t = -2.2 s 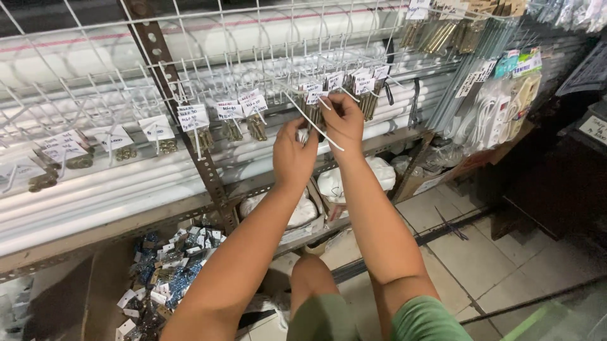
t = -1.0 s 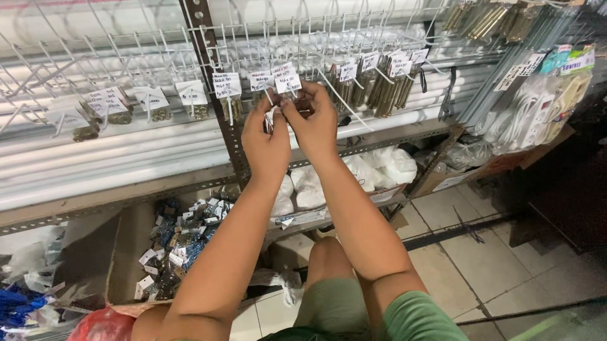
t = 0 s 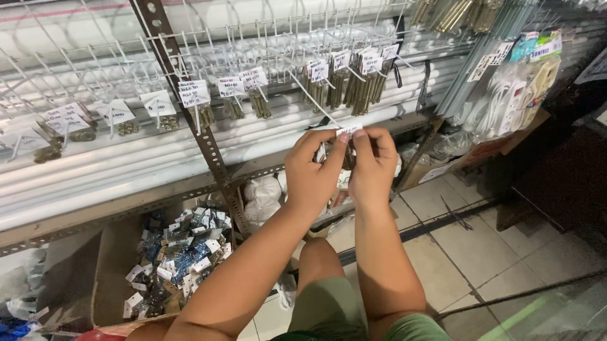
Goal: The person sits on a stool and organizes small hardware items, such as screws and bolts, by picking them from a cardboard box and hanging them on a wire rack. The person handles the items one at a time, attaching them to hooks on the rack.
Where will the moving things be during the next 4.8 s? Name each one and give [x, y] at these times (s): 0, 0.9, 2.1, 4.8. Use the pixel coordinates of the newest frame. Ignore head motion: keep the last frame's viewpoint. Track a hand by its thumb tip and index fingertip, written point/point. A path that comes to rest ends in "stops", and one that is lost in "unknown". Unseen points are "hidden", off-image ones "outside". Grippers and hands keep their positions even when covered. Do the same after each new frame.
long white wire hook: [315, 101] [319, 103] [380, 203] hidden
bolt packet with white label: [349, 142] [276, 210] [177, 308] [216, 311]
small bunch of labeled screw packets: [321, 153] [249, 220] [161, 312] [210, 319]
left hand: [343, 136]/[341, 136] [264, 201]/[268, 202] [166, 298]/[169, 299] [207, 305]/[210, 303]
right hand: [358, 132]/[357, 139] [304, 96]/[299, 100] [368, 205]/[356, 193] unknown

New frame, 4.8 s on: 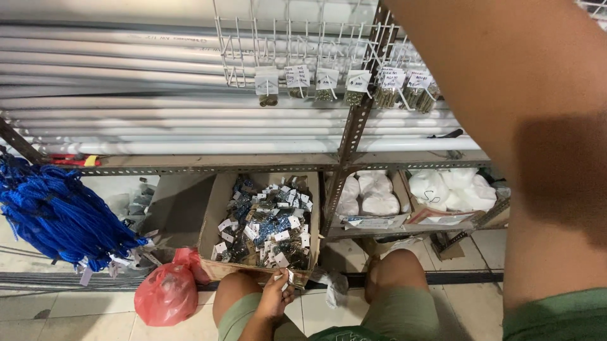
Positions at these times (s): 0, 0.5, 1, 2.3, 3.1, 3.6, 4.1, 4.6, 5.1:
short white wire hook: hidden hidden [585, 133] [576, 85] stops
bolt packet with white label: [290, 281] [287, 288] [286, 289] [289, 285] [460, 206] [471, 202] [504, 163] [510, 118] [498, 121]
small bunch of labeled screw packets: [284, 286] [279, 289] [280, 293] [281, 287] [422, 212] [435, 205] [473, 165] [475, 128] [462, 129]
left hand: [284, 272]/[286, 272] [283, 279]/[285, 278] [283, 277]/[287, 280] [287, 276]/[288, 280] [443, 209]/[440, 208] [456, 198]/[453, 197] [498, 154]/[494, 155] [496, 111]/[497, 115] [481, 114]/[480, 115]

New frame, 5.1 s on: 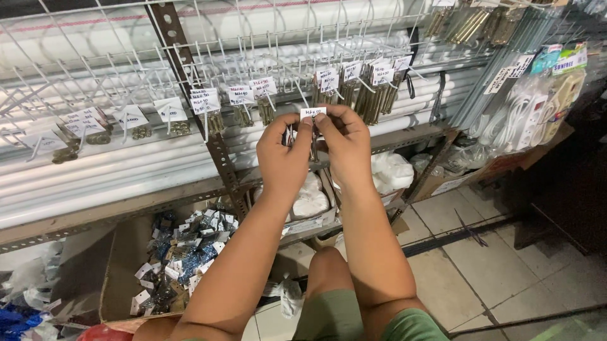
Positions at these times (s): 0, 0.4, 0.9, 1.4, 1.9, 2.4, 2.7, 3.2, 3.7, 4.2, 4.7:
bolt packet with white label: [314, 125] [313, 127] [312, 120] [310, 113] [299, 92] [299, 87] [299, 87] [299, 87] [299, 87] [299, 87] hidden
bolt packet with white label: [265, 98] [265, 98] [265, 98] [265, 98] [265, 98] [265, 98] [268, 97] [278, 114] [314, 130] [320, 122] [301, 95]
small bunch of labeled screw packets: [289, 137] [288, 138] [289, 132] [287, 132] [262, 139] [260, 131] [262, 126] [261, 135] [289, 149] [296, 137] [286, 114]
left hand: [301, 120]/[304, 119] [300, 121]/[302, 122] [298, 113]/[301, 113] [297, 113]/[298, 112] [267, 125]/[265, 113] [263, 116]/[256, 101] [272, 110]/[257, 97] [271, 116]/[266, 109] [309, 129]/[306, 130] [308, 117]/[310, 120] [296, 98]/[295, 101]
right hand: [317, 117]/[319, 108] [321, 122]/[323, 114] [316, 119]/[320, 116] [311, 119]/[317, 110] [295, 98]/[301, 82] [279, 107]/[279, 100] [279, 102]/[283, 101] [288, 112]/[287, 112] [322, 131]/[318, 132] [326, 122]/[323, 125] [308, 93]/[309, 96]

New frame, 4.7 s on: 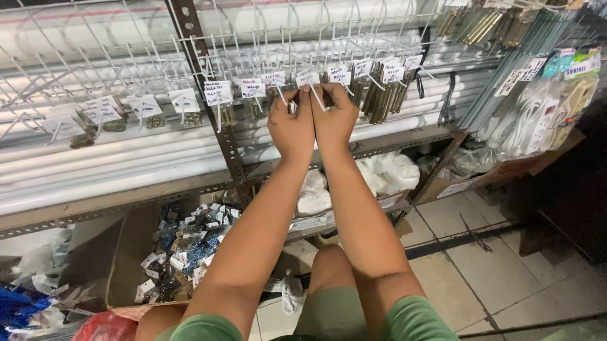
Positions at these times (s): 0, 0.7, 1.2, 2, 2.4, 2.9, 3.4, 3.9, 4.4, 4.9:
bolt packet with red-lettered label: [275, 87] [275, 87] [285, 107] [330, 112] [328, 113] [306, 86] stops
small bolt packet with white label: [253, 97] [253, 97] [253, 97] [253, 97] [253, 97] [253, 97] [253, 97] [259, 103] [272, 121] [290, 114]
small bunch of labeled screw packets: [292, 108] [260, 139] [264, 140] [302, 122] [301, 123] [294, 110] [259, 148] [253, 141] [261, 151] [275, 128]
left hand: [303, 92]/[302, 96] [262, 124]/[258, 111] [270, 123]/[268, 113] [316, 103]/[319, 110] [315, 106]/[318, 115] [307, 93]/[301, 99] [267, 130]/[263, 126] [259, 122]/[258, 114] [273, 136]/[270, 127] [284, 110]/[286, 112]
right hand: [315, 88]/[316, 91] [273, 101]/[290, 89] [293, 119]/[292, 118] [339, 102]/[338, 116] [338, 104]/[337, 122] [317, 87]/[319, 95] [285, 116]/[289, 120] [274, 113]/[270, 111] [288, 125]/[285, 127] [305, 106]/[300, 117]

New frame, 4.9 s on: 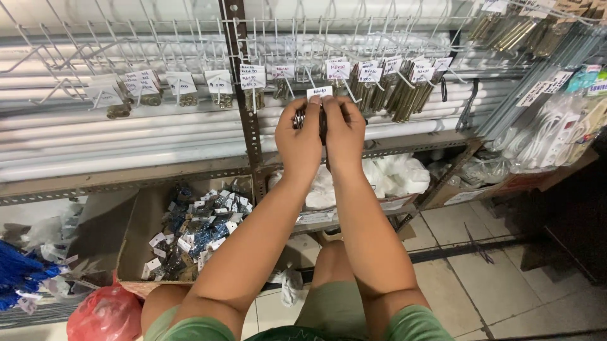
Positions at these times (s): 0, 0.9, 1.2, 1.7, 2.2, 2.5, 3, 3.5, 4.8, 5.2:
small bolt packet with white label: [321, 103] [309, 80] [309, 76] [309, 76] [309, 76] [309, 76] [309, 76] hidden hidden hidden
small bolt packet with red-lettered label: [282, 81] [282, 81] [282, 81] [286, 82] [312, 119] [320, 101] [313, 94] [304, 78] hidden hidden
small bunch of labeled screw packets: [299, 118] [287, 109] [278, 133] [277, 124] [289, 137] [298, 116] [292, 110] [282, 105] [239, 267] [231, 264]
left hand: [309, 101]/[311, 102] [295, 92]/[294, 88] [283, 116]/[271, 101] [284, 107]/[282, 98] [309, 118]/[306, 118] [312, 101]/[311, 100] [301, 89]/[303, 96] [295, 85]/[287, 91] [239, 275]/[227, 254] [227, 271]/[224, 260]
right hand: [330, 98]/[324, 109] [312, 79]/[316, 90] [299, 99]/[307, 92] [287, 96]/[292, 86] [319, 117]/[317, 120] [323, 98]/[320, 103] [322, 89]/[319, 95] [307, 86]/[319, 103] [249, 271]/[249, 265] [241, 266]/[244, 259]

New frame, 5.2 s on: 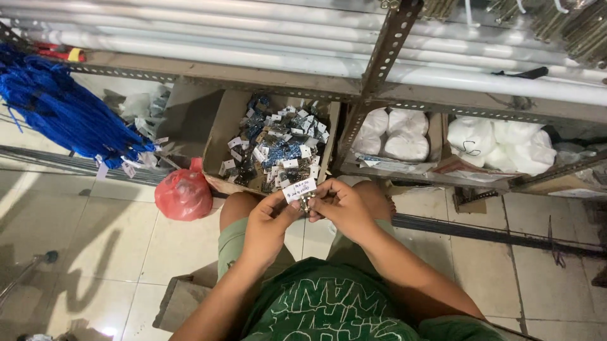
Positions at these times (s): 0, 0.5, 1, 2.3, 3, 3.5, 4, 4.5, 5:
small bunch of labeled screw packets: [301, 196] [289, 201] [291, 208] [361, 37] [382, 15] [382, 25] [397, 66] [386, 72] [438, 75]
bolt packet with white price label: outside outside outside outside outside outside [474, 36] [462, 37] [530, 55]
left hand: [298, 204]/[294, 190] [284, 206]/[287, 198] [304, 205]/[305, 191] [406, 12]/[380, 12] outside outside [430, 32]/[434, 39] [420, 38]/[422, 39] [478, 45]/[475, 55]
right hand: [310, 201]/[312, 193] [315, 206]/[316, 195] [324, 203]/[322, 201] [424, 11]/outside [432, 11]/[430, 3] [437, 12]/[434, 5] [436, 40]/[435, 33] [433, 43]/[429, 39] [494, 47]/[487, 63]

